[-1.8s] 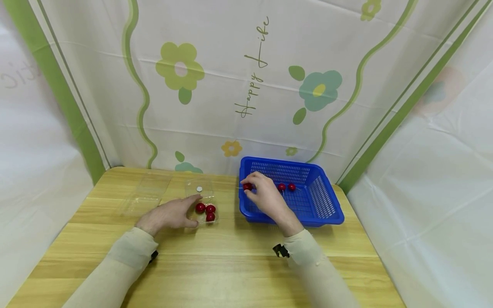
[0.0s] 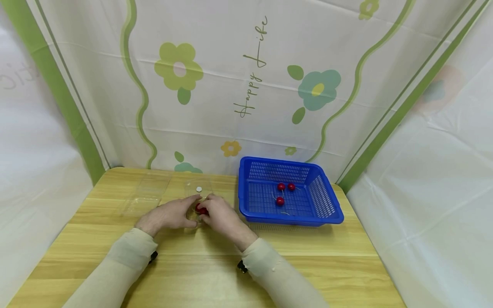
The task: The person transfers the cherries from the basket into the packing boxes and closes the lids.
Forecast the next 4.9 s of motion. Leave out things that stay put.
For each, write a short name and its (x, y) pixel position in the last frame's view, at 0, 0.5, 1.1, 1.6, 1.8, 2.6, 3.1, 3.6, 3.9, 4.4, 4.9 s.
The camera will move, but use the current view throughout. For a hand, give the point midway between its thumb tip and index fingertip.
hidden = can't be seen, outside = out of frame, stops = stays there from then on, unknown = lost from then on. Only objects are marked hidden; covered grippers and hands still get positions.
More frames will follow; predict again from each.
clear plastic box with round sticker: (201, 199) (201, 201) (200, 212) (198, 221) (199, 221) (198, 221) (198, 221) (199, 219) (199, 219) (201, 212) (201, 212)
red cherry: (203, 211) (200, 218) (207, 235) stops
left hand: (198, 212) (198, 212) (195, 223) (192, 231) (194, 230) (193, 194) (192, 193) (191, 189) stops
right hand: (197, 216) (198, 215) (204, 223) (206, 233) (207, 233) (207, 234) (208, 235) (208, 234) (208, 234) (201, 235) (200, 235)

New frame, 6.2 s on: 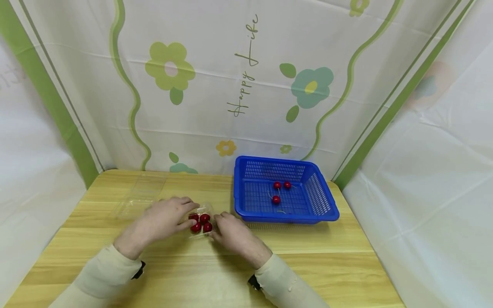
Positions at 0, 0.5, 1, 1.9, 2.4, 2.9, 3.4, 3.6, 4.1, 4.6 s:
left hand: (196, 217) (197, 230) (198, 231) (190, 222) (189, 218) stops
right hand: (212, 233) (212, 235) (212, 223) (216, 220) (217, 218) (216, 217) (215, 217) stops

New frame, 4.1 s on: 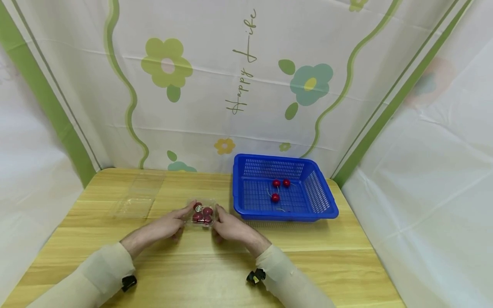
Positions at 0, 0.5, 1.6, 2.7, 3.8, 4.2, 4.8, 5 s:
clear plastic box with round sticker: (202, 213) (200, 214) (199, 213) (199, 211) (191, 197) (187, 190) (180, 180) (180, 177)
left hand: (187, 214) (185, 214) (183, 211) (202, 223) (196, 208) (191, 199) (185, 187) (183, 186)
right hand: (213, 215) (210, 216) (211, 216) (206, 222) (218, 199) (230, 194) stops

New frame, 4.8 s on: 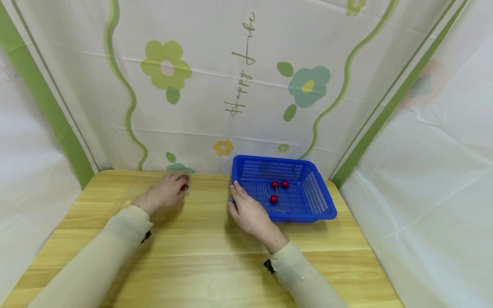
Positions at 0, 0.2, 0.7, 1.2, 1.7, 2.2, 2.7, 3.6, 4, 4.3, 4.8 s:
clear plastic clamshell box: (135, 195) (135, 195) (135, 195) (135, 195) (135, 195) (142, 196) (143, 195) (146, 193) (163, 193) (175, 196) (194, 203)
left hand: (184, 188) (182, 187) (175, 188) (160, 196) (145, 207) (139, 207) unknown

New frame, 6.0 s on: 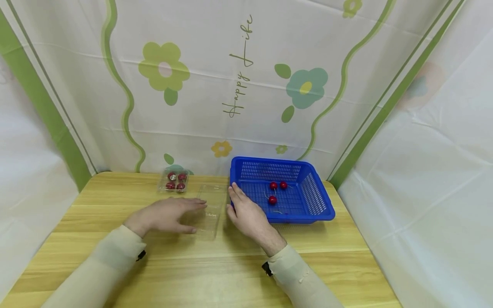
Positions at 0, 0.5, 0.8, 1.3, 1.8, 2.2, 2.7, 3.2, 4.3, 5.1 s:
red cherry: (272, 200) (272, 200) (272, 200) (272, 200) (272, 199) (272, 198) (272, 197) (266, 195) (246, 194) (224, 206)
right hand: (227, 198) (227, 197) (227, 198) (236, 192) (260, 192) (268, 197) (270, 203) (264, 200) (242, 197) (219, 210)

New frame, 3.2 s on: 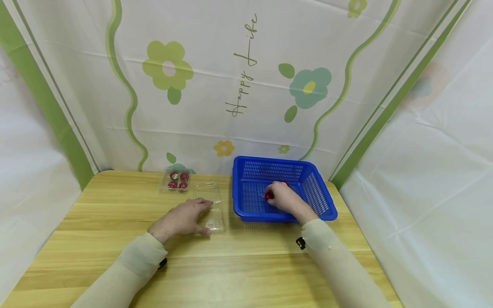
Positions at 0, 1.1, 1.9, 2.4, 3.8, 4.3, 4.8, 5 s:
red cherry: (269, 195) (248, 193) (227, 205) (229, 208) (217, 223) stops
right hand: (267, 200) (245, 196) (222, 210) (225, 213) (219, 227) (222, 211) (238, 200) (247, 197)

